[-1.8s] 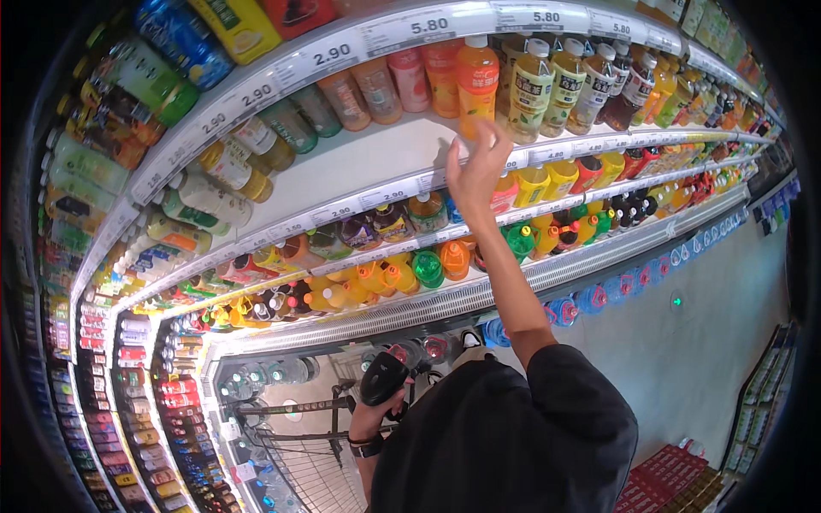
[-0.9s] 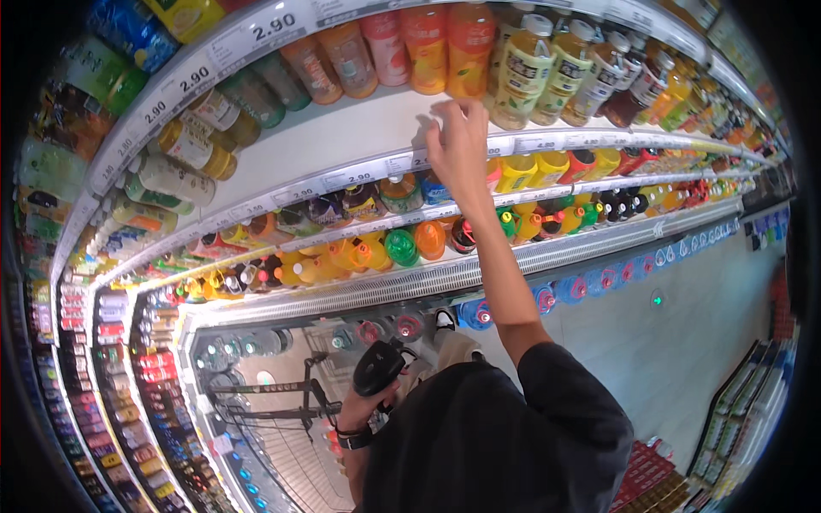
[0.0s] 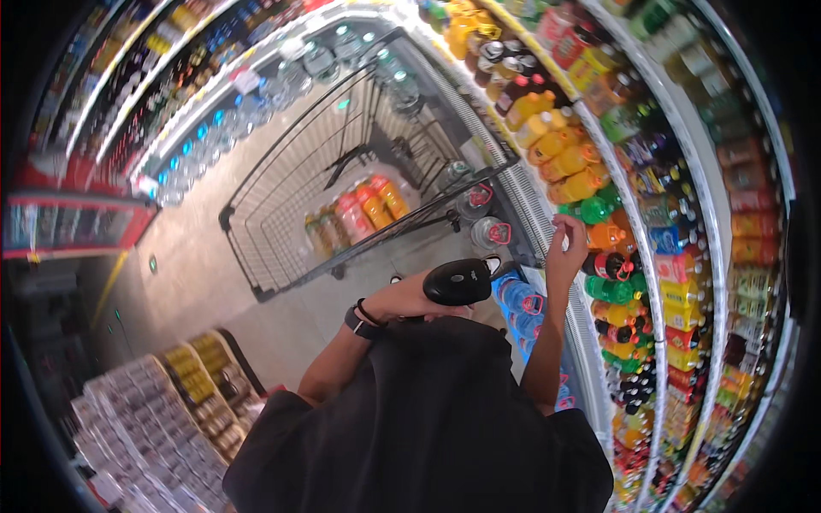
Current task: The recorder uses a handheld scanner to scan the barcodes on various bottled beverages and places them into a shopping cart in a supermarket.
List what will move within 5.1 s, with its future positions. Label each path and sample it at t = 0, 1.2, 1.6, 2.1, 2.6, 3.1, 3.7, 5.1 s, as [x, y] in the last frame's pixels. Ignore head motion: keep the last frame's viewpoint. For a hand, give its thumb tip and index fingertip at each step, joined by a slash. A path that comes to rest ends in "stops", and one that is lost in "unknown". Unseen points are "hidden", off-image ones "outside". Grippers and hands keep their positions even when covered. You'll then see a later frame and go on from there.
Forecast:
black handheld barcode scanner: [457, 282] [290, 275] [287, 284] [289, 264] [280, 250] [293, 315] [369, 318] [552, 245]
orange juice bottle: [375, 208] [375, 208] [385, 217] [389, 218] [364, 198] [339, 273] [425, 290] [618, 288]
left hand: [464, 315]/[475, 298] [308, 286]/[311, 279] [306, 287]/[307, 282] [307, 270]/[310, 265] [294, 269]/[299, 259] [301, 344]/[308, 319] [373, 350]/[387, 323] [540, 270]/[543, 271]
right hand: [557, 227]/[556, 218] [349, 205]/[350, 212] [377, 229]/[391, 217] [384, 224]/[399, 209] [368, 199]/[365, 217] [366, 270]/[333, 281] [438, 298]/[413, 288] [600, 288]/[607, 281]

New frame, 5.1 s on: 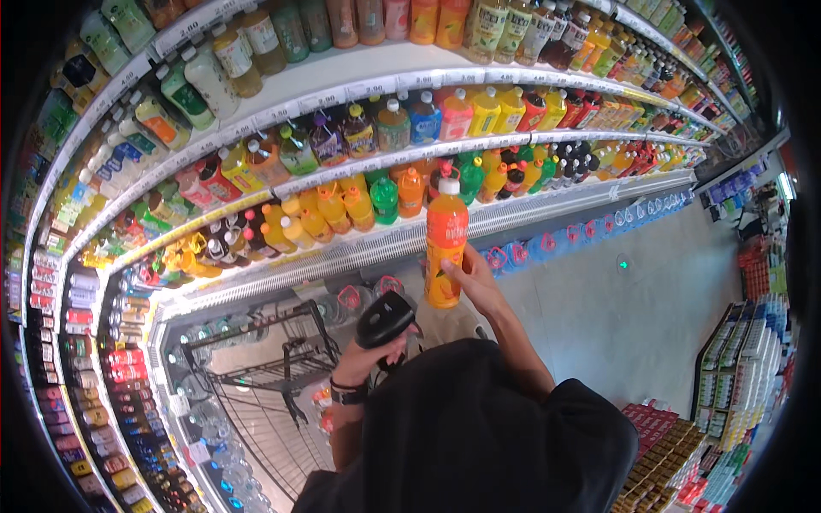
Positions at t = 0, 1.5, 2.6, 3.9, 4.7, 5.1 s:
black handheld barcode scanner: [385, 319] [362, 226] [396, 247] [403, 488] [360, 489] [352, 494]
orange juice bottle: [445, 244] [431, 20] stops
orange juice bottle: [326, 395] [326, 395] [326, 395] [326, 395] [342, 380] [343, 382]
left hand: [405, 343]/[409, 330] [385, 237]/[385, 235] [423, 255]/[419, 251] [416, 482]/[408, 476] [364, 483]/[363, 477] [358, 489]/[357, 482]
right hand: [442, 261]/[439, 244] [424, 48]/[446, 42] [430, 106]/[433, 90] [335, 406]/[327, 401] [359, 385]/[350, 370] [358, 382]/[347, 370]

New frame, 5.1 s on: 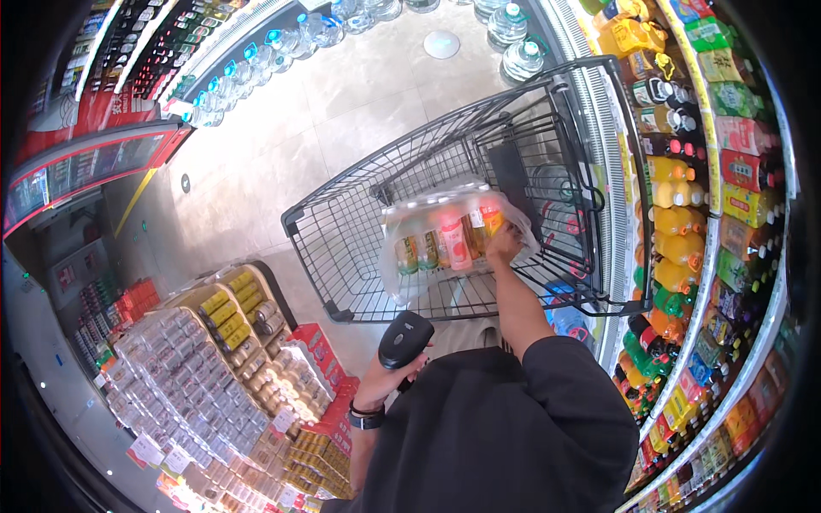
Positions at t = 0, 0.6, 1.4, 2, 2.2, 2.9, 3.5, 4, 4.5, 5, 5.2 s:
black handheld barcode scanner: [405, 339] [377, 344] [414, 432] [521, 441] [541, 439] [611, 420] [655, 395] [661, 395] [663, 402] stops
orange juice bottle: [494, 221] [483, 236] [505, 429] [570, 426] [590, 425] [670, 456] [720, 451] [726, 439] stops
left hand: [426, 360]/[427, 344] [395, 368]/[400, 352] [401, 449]/[423, 439] [503, 457]/[524, 444] [521, 455]/[544, 441] [591, 438]/[602, 422] [638, 413]/[647, 403] [645, 414]/[653, 402] stops
right hand: [492, 238]/[508, 226] [478, 233]/[484, 220] [510, 449]/[499, 415] [564, 445]/[582, 409] [582, 433]/[604, 410] [669, 450]/[670, 457] [722, 444]/[718, 459] [726, 430]/[722, 452] [725, 433]/[717, 456] [744, 398]/[747, 404] [751, 392]/[752, 394]

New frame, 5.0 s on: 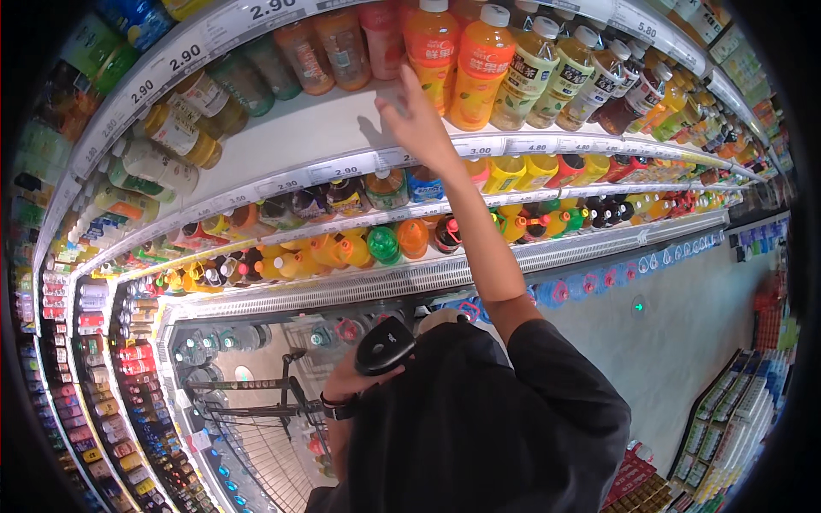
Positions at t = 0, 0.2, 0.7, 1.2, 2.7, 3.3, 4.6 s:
black handheld barcode scanner: [384, 346] [382, 353] [385, 367] [382, 413] outside outside outside
pink drink bottle: hidden hidden hidden hidden [341, 416] [331, 430] [414, 506]
left hand: [402, 373]/[401, 341] [401, 375]/[400, 350] [404, 387]/[402, 365] [406, 428]/[403, 409] outside outside outside
right hand: [376, 105]/[406, 65] [363, 94]/[390, 62] [365, 161]/[353, 148] [414, 341]/[410, 326] [346, 432]/[337, 410] [319, 439]/[327, 435] outside/[392, 508]

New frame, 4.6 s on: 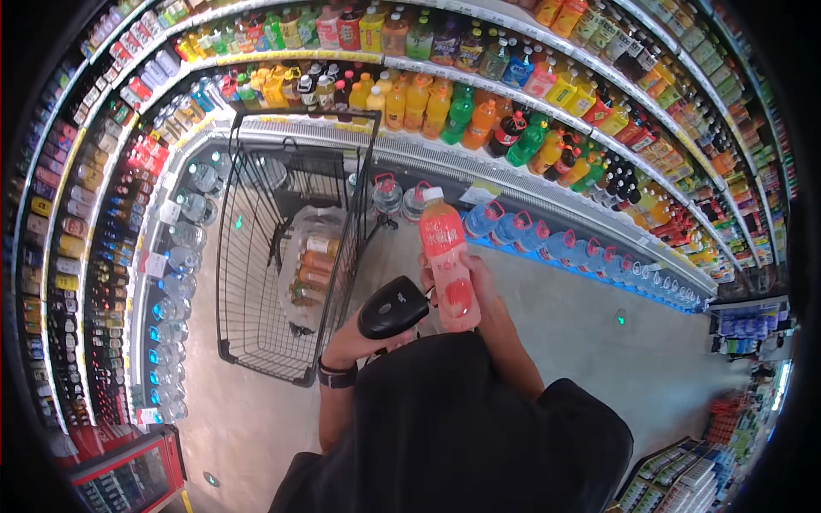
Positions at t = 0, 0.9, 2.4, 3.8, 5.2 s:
black handheld barcode scanner: [393, 308] [473, 216] [431, 111] [467, 94] [473, 110]
pink drink bottle: [449, 262] [518, 188] outside outside outside
left hand: [410, 339]/[414, 312] [486, 238]/[481, 221] [442, 125]/[444, 119] [479, 108]/[478, 102] [494, 117]/[488, 116]
right hand: [464, 247]/[425, 251] [523, 186]/[485, 186] outside [516, 8]/[519, 3] [455, 161]/[448, 159]

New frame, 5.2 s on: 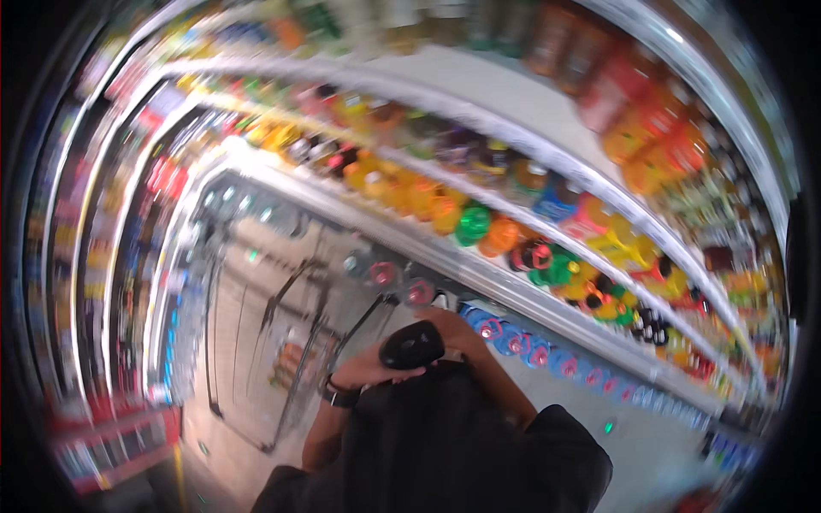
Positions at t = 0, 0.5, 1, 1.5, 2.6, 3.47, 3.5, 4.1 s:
black handheld barcode scanner: [412, 346] [331, 444] [304, 468] [270, 449] [247, 440] [256, 473] [257, 475] [303, 468]
green tea bottle: hidden [283, 380] [283, 380] [283, 380] [283, 371] [204, 452] [203, 458] [276, 488]
left hand: [427, 374]/[434, 350] [349, 460]/[348, 447] [317, 478]/[317, 467] [278, 454]/[279, 445] [251, 443]/[255, 437] [266, 486]/[263, 469] [268, 490]/[262, 470] [312, 494]/[317, 464]
right hand: [422, 328]/[419, 318] [359, 335]/[355, 317] [310, 407]/[306, 398] [307, 372]/[306, 370] [292, 376]/[291, 358] [217, 422]/[204, 411] [218, 429]/[207, 419] [329, 458]/[284, 429]

